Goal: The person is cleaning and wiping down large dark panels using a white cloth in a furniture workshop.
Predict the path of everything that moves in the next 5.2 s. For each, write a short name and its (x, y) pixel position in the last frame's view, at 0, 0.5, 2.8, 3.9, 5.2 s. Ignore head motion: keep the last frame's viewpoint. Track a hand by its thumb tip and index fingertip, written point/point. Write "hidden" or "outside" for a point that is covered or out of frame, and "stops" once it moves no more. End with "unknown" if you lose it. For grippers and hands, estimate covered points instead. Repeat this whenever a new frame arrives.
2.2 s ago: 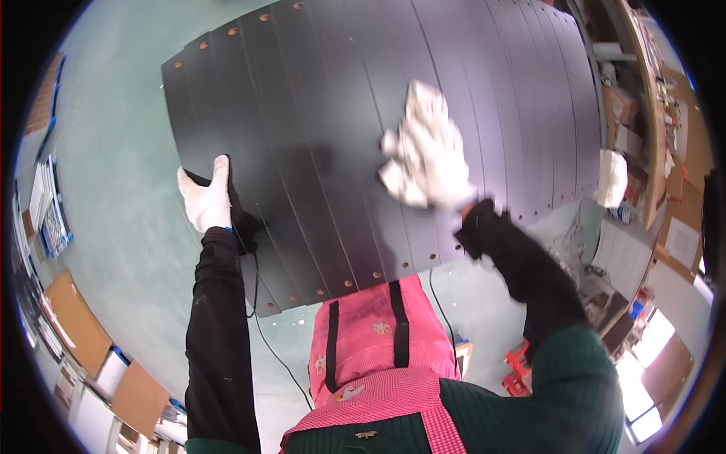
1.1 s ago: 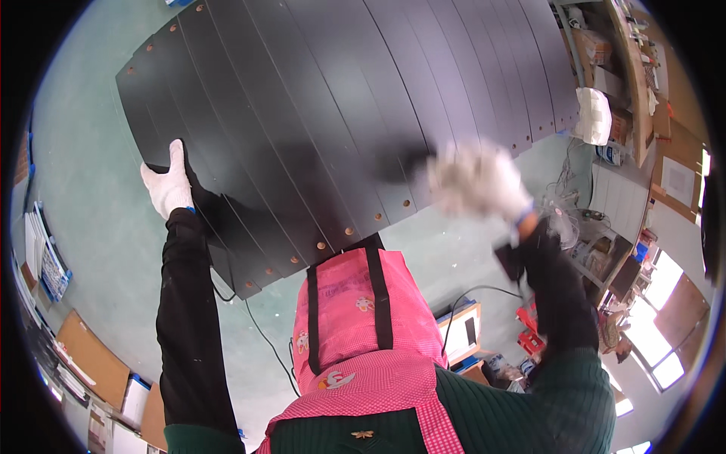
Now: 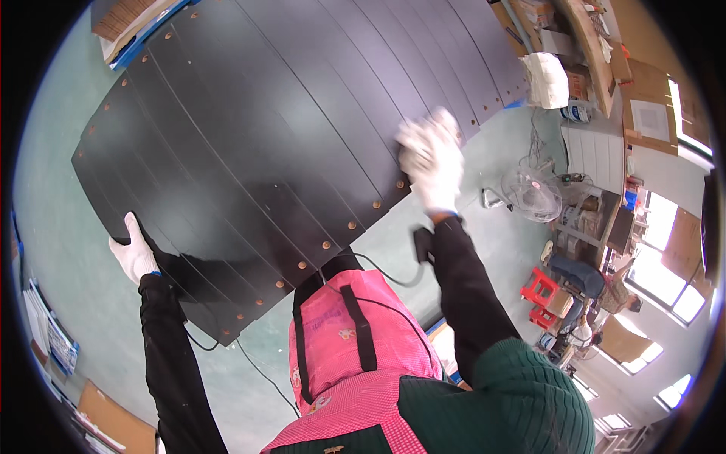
white wiping cloth: (422, 142) (380, 170) (213, 262) (147, 50) outside
left hand: (134, 203)/(114, 229) (141, 201)/(121, 220) (123, 191)/(124, 201) (140, 84)/(141, 67) (147, 100)/(153, 70)
right hand: (427, 149)/(432, 131) (396, 169)/(401, 153) (241, 281)/(234, 267) (199, 55)/(190, 39) outside

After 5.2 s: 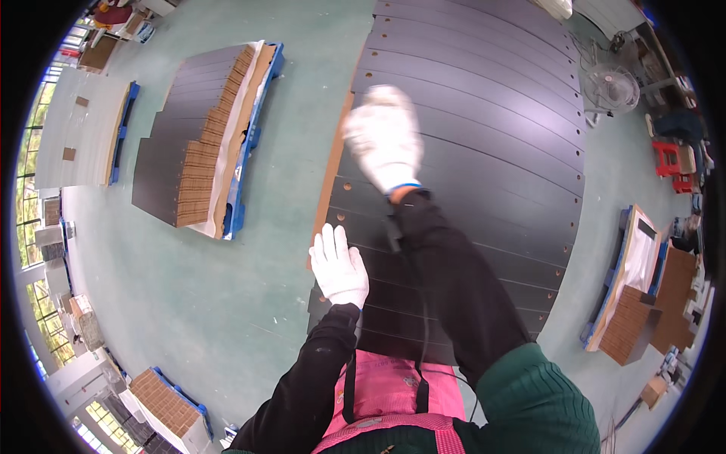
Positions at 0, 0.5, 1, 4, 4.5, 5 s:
white wiping cloth: (374, 116) (563, 137) (461, 73) (427, 207) (389, 271) (434, 289)
left hand: (351, 252)/(336, 228) (367, 251)/(352, 226) (339, 260)/(322, 236) (339, 246)/(318, 227) (337, 236)/(320, 218) (341, 236)/(326, 218)
right hand: (392, 110)/(383, 105) (571, 127)/(562, 124) (474, 59)/(471, 67) (425, 214)/(409, 205) (373, 292)/(377, 277) (418, 304)/(421, 305)

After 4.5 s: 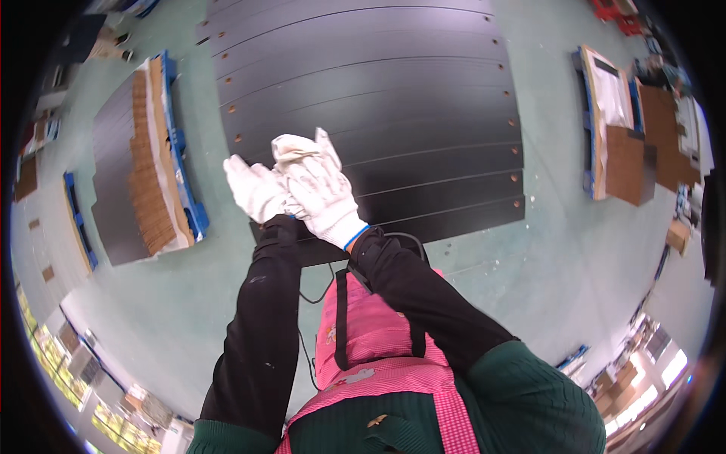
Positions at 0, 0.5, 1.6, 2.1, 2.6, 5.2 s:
white wiping cloth: (297, 161) (366, 163) (381, 195) (296, 175) (344, 172) (421, 18)
left hand: (255, 165)/(234, 158) (257, 162)/(236, 154) (249, 167)/(238, 158) (270, 237)/(283, 236) (188, 254)/(196, 251) (209, 35)/(234, 33)
right hand: (292, 191)/(288, 174) (356, 186)/(362, 187) (382, 228)/(373, 215) (282, 202)/(282, 179) (333, 171)/(353, 165) (422, 13)/(429, 16)

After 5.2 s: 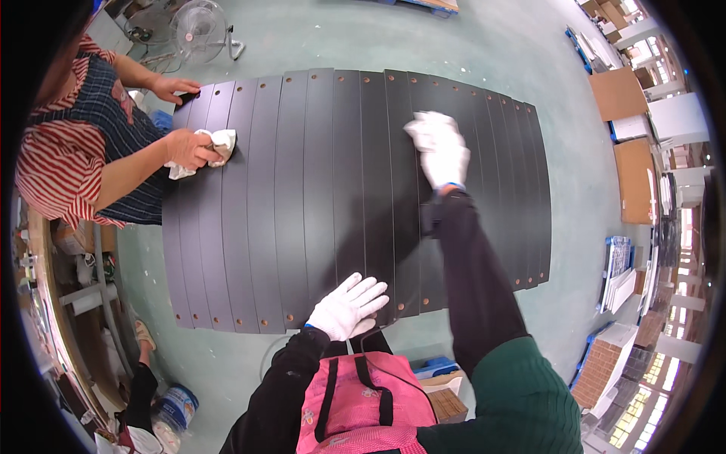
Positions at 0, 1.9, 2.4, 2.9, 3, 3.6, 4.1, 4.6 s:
white wiping cloth: (429, 132) (214, 323) (292, 217) (342, 205) (331, 237) (337, 295) stops
left hand: (374, 322)/(385, 296) (373, 309)/(373, 298) (259, 324)/(301, 313) (290, 313)/(328, 311) (299, 308)/(332, 305) (331, 302)/(336, 310) (327, 309)/(332, 310) (331, 304)/(337, 307)
right hand: (427, 130)/(422, 124) (236, 280)/(232, 295) (316, 237)/(313, 232) (338, 217)/(343, 206) (343, 248)/(343, 236) (352, 309)/(328, 292) (341, 312)/(325, 284) (334, 308)/(326, 282)

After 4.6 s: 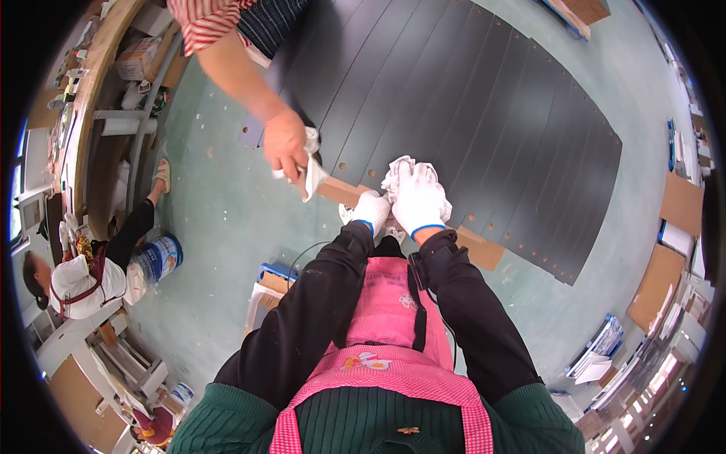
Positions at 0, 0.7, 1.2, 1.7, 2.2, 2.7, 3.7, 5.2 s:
white wiping cloth: (406, 182) (399, 189) (461, 159) (474, 204) (435, 269) (451, 278) hidden (479, 321)
left hand: (389, 194)/(392, 200) (381, 194)/(377, 205) (393, 187)/(389, 200) (389, 191)/(388, 207) (401, 191)/(408, 211) unknown
right hand: (400, 192)/(405, 164) (398, 210)/(391, 183) (458, 178)/(464, 160) (470, 215)/(477, 200) (421, 274)/(425, 256) (459, 293)/(452, 285) (467, 293)/(452, 278) (475, 318)/(477, 310)

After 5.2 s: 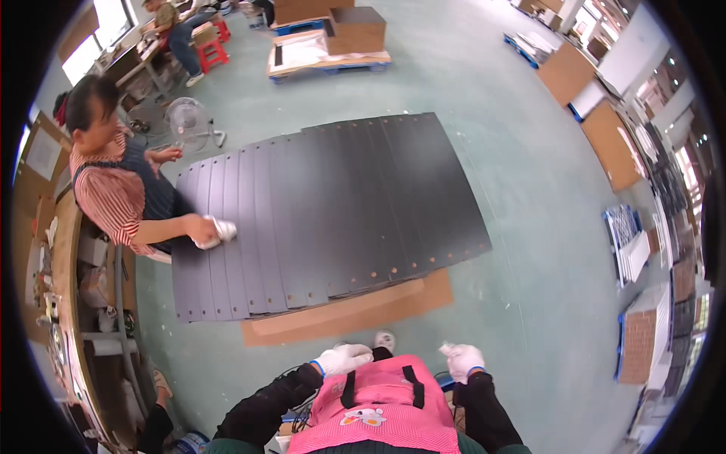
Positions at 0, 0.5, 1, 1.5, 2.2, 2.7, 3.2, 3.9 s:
white wiping cloth: (454, 353) (549, 335) (555, 255) (548, 200) (437, 190) (408, 156) (360, 129) (379, 150)
left hand: (370, 357)/(370, 354) (459, 306)/(457, 329) (497, 250)/(478, 232) (474, 231)/(443, 223) (478, 233)/(447, 234) (484, 226)/(450, 230) (488, 220)/(455, 231) (374, 205)/(368, 225)
right hand: (446, 353)/(446, 347) (559, 335)/(552, 323) (560, 250)/(552, 244) (549, 191)/(542, 189) (444, 191)/(431, 192) (413, 152)/(407, 153) (362, 141)/(356, 141) (384, 156)/(371, 163)

